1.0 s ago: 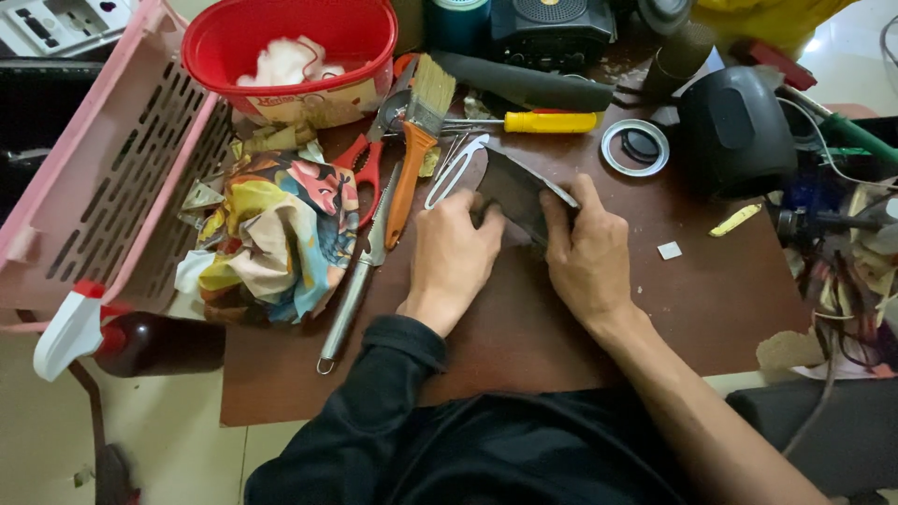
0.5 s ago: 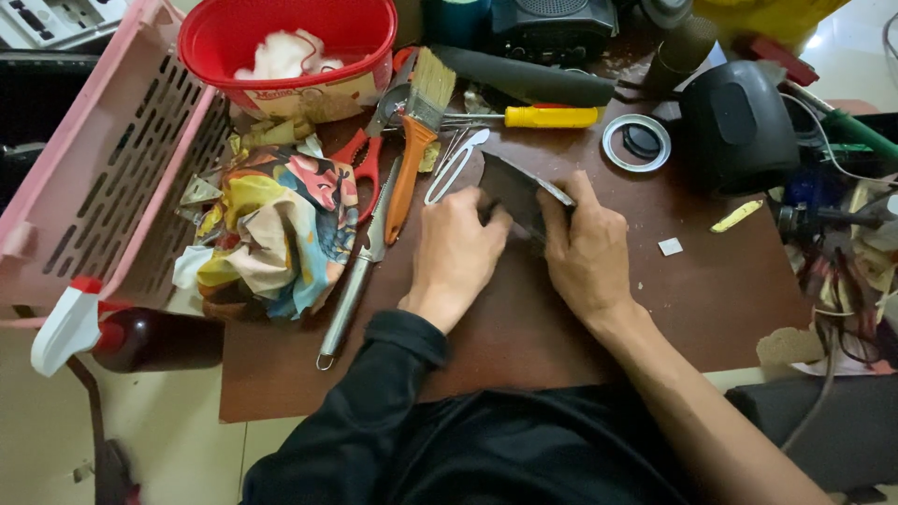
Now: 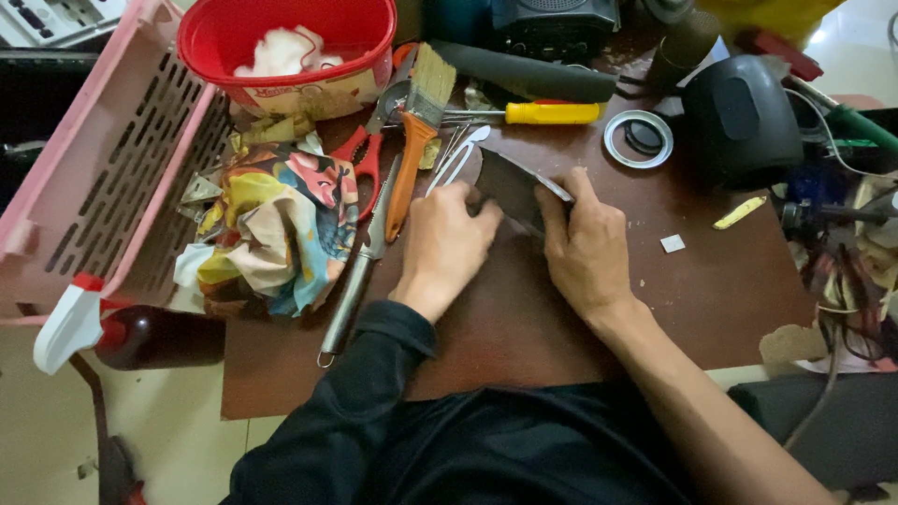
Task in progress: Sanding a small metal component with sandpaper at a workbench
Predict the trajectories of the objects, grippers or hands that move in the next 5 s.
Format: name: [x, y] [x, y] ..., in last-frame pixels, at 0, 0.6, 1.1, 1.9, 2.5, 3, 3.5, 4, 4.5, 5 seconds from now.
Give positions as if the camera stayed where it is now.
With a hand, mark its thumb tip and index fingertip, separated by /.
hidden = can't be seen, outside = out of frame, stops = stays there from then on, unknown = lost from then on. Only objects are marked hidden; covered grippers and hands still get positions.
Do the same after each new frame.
dark sandpaper sheet: [521, 187] [518, 186] [517, 187] [516, 187] [516, 185] [515, 184] [561, 158] [538, 171] stops
silvery-white slotted metal clip: [457, 160] [457, 160] [457, 160] [457, 160] [457, 160] [457, 160] [457, 160] [470, 150] [452, 181] [509, 202]
left hand: [489, 205]/[484, 206] [497, 208]/[491, 213] [505, 211]/[502, 219] [506, 211]/[500, 218] [503, 211]/[498, 220] [509, 217]/[506, 222] [472, 175]/[444, 173] [458, 186]/[437, 181] [454, 189]/[442, 178] [514, 200]/[513, 188]
right hand: [543, 192]/[547, 192] [541, 191]/[547, 193] [540, 191]/[547, 193] [536, 193]/[546, 191] [539, 191]/[547, 193] [540, 193]/[550, 193] [585, 180]/[595, 173] [561, 181]/[563, 172] stops

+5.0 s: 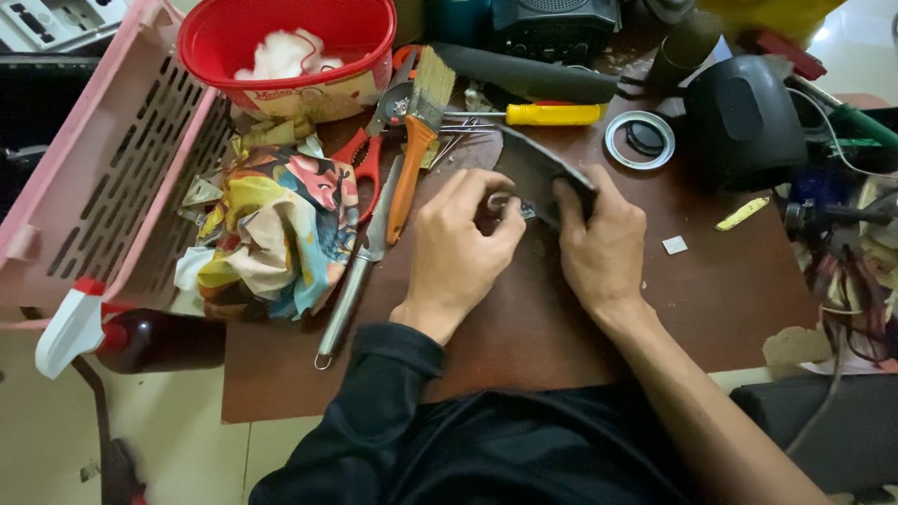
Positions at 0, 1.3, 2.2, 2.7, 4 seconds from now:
silvery-white slotted metal clip: [508, 206] [510, 241] [531, 263] [539, 267] [522, 259]
left hand: [514, 203]/[513, 191] [539, 229]/[541, 220] [538, 226]/[542, 223] [542, 233]/[543, 237] [533, 234]/[535, 228]

